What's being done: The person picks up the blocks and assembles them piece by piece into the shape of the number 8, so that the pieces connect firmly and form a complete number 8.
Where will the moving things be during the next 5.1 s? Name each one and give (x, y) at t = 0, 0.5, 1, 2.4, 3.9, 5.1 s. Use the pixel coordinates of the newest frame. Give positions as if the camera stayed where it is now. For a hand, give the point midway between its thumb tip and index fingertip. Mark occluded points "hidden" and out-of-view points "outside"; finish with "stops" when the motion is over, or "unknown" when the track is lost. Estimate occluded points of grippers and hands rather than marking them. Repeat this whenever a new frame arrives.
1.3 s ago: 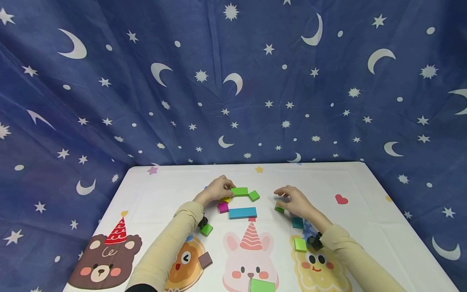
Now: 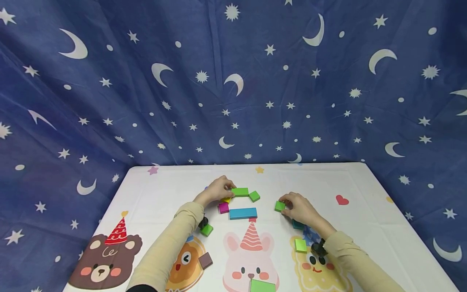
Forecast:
small green square block: (279, 207) (276, 206) (270, 205) (261, 204) stops
right hand: (280, 207) (275, 206) (271, 205) (260, 204) stops

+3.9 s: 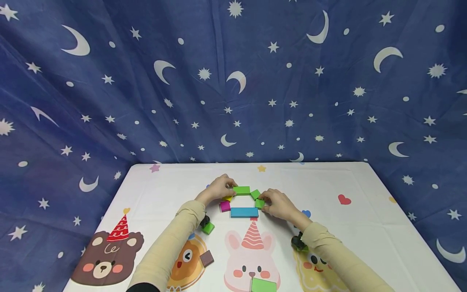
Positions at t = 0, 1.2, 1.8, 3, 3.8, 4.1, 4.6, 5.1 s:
left hand: (236, 190) (227, 190) (217, 198) (207, 221) (207, 224) (207, 225) (208, 225) (210, 224)

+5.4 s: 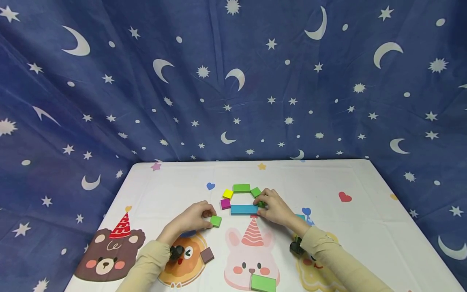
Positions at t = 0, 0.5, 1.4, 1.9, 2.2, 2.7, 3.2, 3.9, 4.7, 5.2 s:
small light green square block: (215, 221) (219, 220) (227, 219) stops
left hand: (214, 221) (217, 220) (224, 220) (225, 220) (224, 220) (220, 217) (213, 222) (208, 243) (207, 256) (210, 256)

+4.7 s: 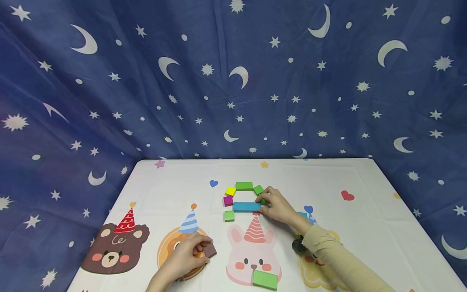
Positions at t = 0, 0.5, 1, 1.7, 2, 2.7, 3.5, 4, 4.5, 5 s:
brown square block: (209, 251) (211, 250) (217, 244) (226, 235) (227, 233) (231, 228) stops
left hand: (210, 252) (212, 251) (218, 246) (224, 237) (226, 235) (228, 231) stops

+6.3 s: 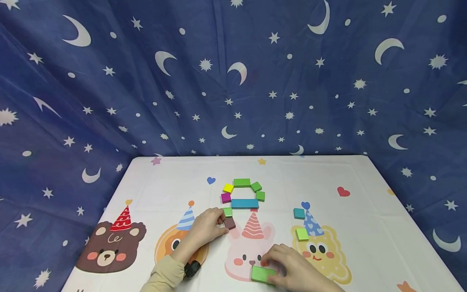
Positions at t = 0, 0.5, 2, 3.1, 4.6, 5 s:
green rectangular block: (263, 275) (264, 274) (264, 275) (255, 255) (246, 232) (246, 231)
right hand: (261, 272) (260, 278) (260, 277) (255, 256) (246, 232) (247, 231)

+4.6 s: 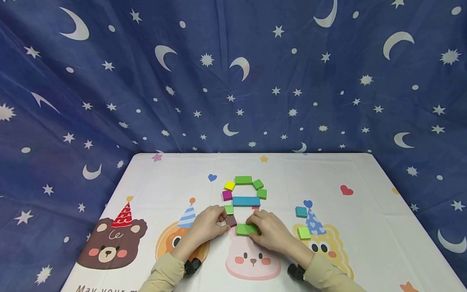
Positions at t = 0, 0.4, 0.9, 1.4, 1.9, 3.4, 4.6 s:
left hand: (227, 224) (227, 224) (226, 223) (226, 223) (229, 220) (239, 227) (239, 228)
right hand: (248, 230) (248, 229) (248, 229) (247, 229) (247, 228) (274, 219) (302, 230)

